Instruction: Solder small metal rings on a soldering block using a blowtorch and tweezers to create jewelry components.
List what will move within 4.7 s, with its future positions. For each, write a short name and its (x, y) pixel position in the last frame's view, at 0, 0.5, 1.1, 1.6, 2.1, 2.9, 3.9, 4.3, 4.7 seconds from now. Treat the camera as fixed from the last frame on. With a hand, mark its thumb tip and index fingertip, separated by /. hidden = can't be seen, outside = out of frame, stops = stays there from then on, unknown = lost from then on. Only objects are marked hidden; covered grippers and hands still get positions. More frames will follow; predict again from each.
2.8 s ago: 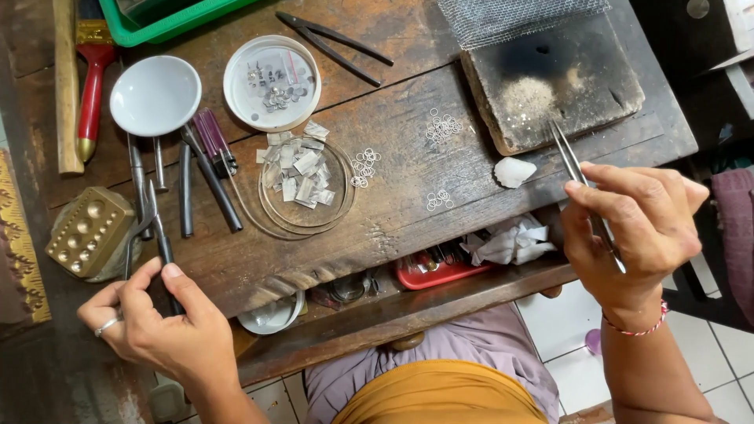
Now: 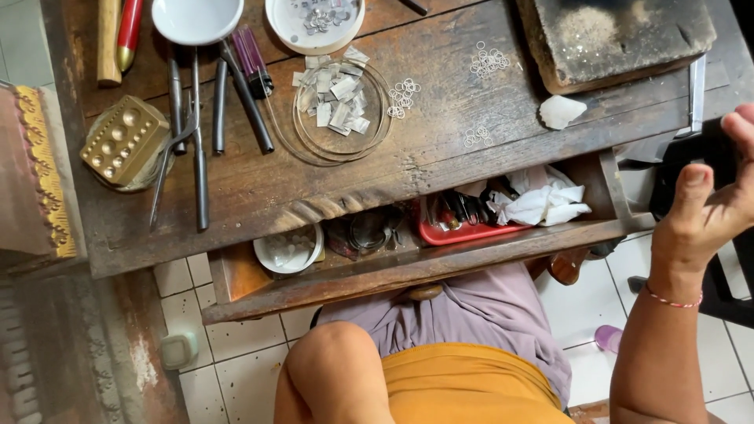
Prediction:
small cluster of silver rings: (476, 135) (476, 135) (476, 135) (476, 135) (491, 117) (491, 121) (496, 128) stops
right hand: (700, 170)/(727, 121) (620, 206)/(643, 164) (512, 188)/(518, 148) (512, 181)/(518, 146) (495, 184)/(500, 146) (495, 183)/(493, 147) (493, 182)/(514, 119) (510, 170)/(536, 135) (517, 172)/(535, 120)

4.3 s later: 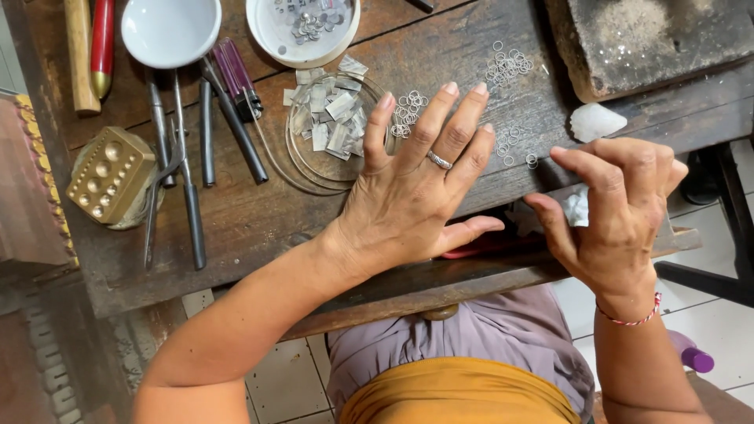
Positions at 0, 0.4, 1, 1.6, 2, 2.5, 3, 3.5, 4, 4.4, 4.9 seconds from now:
left hand: (507, 223)/(484, 127) (505, 224)/(511, 116) outside/(346, 347) (355, 289)/(277, 266) (354, 283)/(285, 250) (481, 198)/(479, 122) (475, 207)/(481, 119) (479, 215)/(500, 135) (474, 211)/(507, 141) (483, 217)/(500, 144) (483, 216)/(505, 140)
right hand: (531, 190)/(562, 148) (539, 196)/(561, 132) (539, 184)/(541, 157) (540, 228)/(557, 185) (572, 205)/(580, 186) (526, 203)/(541, 166) (511, 213)/(507, 162) (518, 212)/(519, 158) (523, 200)/(529, 152) (518, 203)/(523, 152) (520, 207)/(523, 155)

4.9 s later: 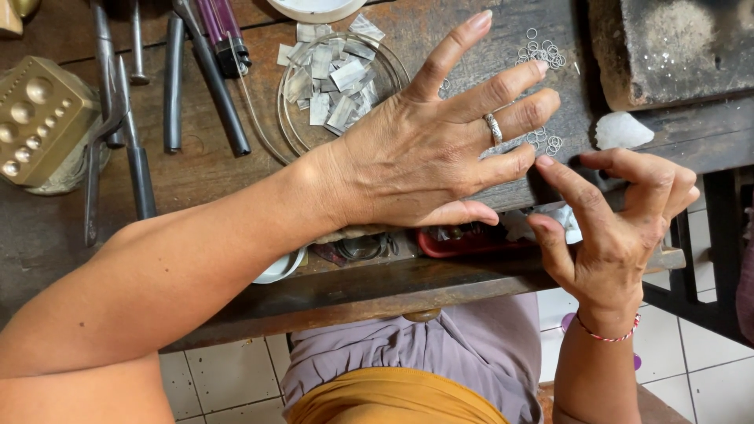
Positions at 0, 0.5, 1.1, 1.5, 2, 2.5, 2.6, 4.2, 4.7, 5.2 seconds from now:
left hand: (490, 222)/(531, 142) (490, 221)/(527, 147) (483, 217)/(529, 138) (489, 213)/(517, 131) (490, 219)/(511, 133) (491, 220)/(511, 128) (493, 220)/(509, 128) (462, 309)/(464, 271) (457, 310)/(456, 270) (453, 314)/(450, 272)
right hand: (540, 217)/(544, 161) (537, 211)/(540, 163) (537, 215)/(544, 163) (560, 202)/(575, 140) (562, 203)/(569, 140) (562, 201)/(567, 150) (557, 207)/(556, 158) unknown

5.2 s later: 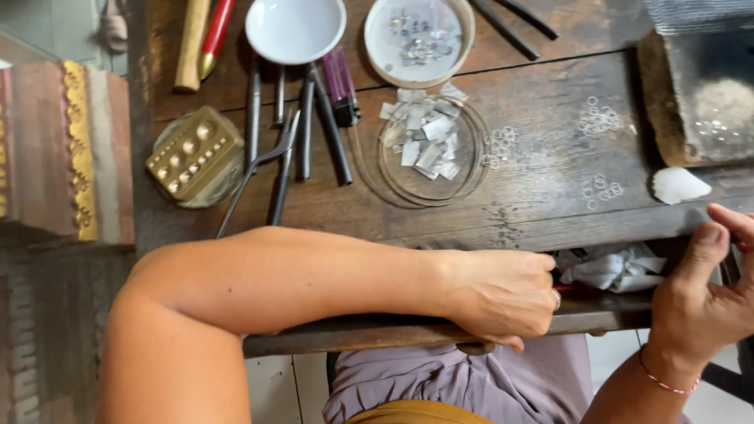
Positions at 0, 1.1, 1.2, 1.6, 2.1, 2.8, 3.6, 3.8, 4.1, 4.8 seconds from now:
coil of wire: (426, 151) (414, 139) stops
bunch of small silver rings: (500, 145) (508, 149) (504, 147) (555, 132) stops

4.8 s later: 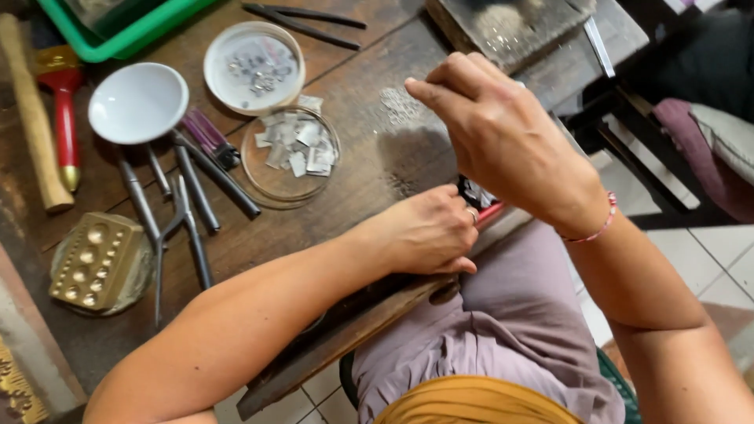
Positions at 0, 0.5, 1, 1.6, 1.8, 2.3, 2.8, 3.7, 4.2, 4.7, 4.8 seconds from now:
purple lighter: (212, 139) (212, 139) (212, 139) (212, 139) (212, 139) (212, 139) (212, 139) (212, 139) (212, 139) (213, 116) (216, 119)
black blowtorch with hose: hidden hidden hidden hidden hidden hidden hidden hidden (724, 224) outside outside
left hand: (477, 273)/(451, 238) (475, 270)/(440, 231) (474, 277)/(445, 242) (492, 274)/(452, 238) (496, 270)/(457, 236) (508, 254)/(473, 219) (506, 256)/(496, 207) (62, 239)/(54, 244) (218, 160)/(193, 155) (207, 137)/(230, 103) (201, 130)/(224, 111)

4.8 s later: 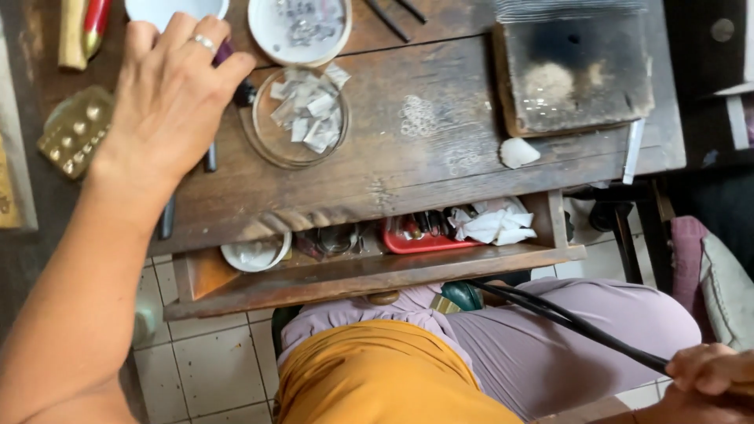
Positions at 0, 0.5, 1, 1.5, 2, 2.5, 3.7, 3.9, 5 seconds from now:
purple lighter: (231, 65) (173, 99) (510, 204) (644, 177) (677, 186) (655, 178) (217, 126) (246, 117) (246, 117)
black blowtorch with hose: (728, 379) (731, 322) (727, 299) (697, 272) (691, 267) (678, 250) (697, 213) (687, 222) (573, 202)
left hand: (208, 76)/(237, 64) (173, 103)/(177, 96) (518, 215)/(519, 207) (656, 180)/(682, 186) (688, 127)/(685, 220) (657, 142)/(650, 212) (235, 112)/(208, 98) (275, 119)/(259, 109) (519, 272)/(534, 221)
right hand: (753, 383)/(711, 391) (705, 328)/(678, 301) (715, 331)/(738, 321) (655, 338)/(672, 341) (640, 332)/(664, 340) (629, 324)/(654, 327) (620, 284)/(647, 288) (617, 291)/(642, 291) (515, 347)/(549, 266)

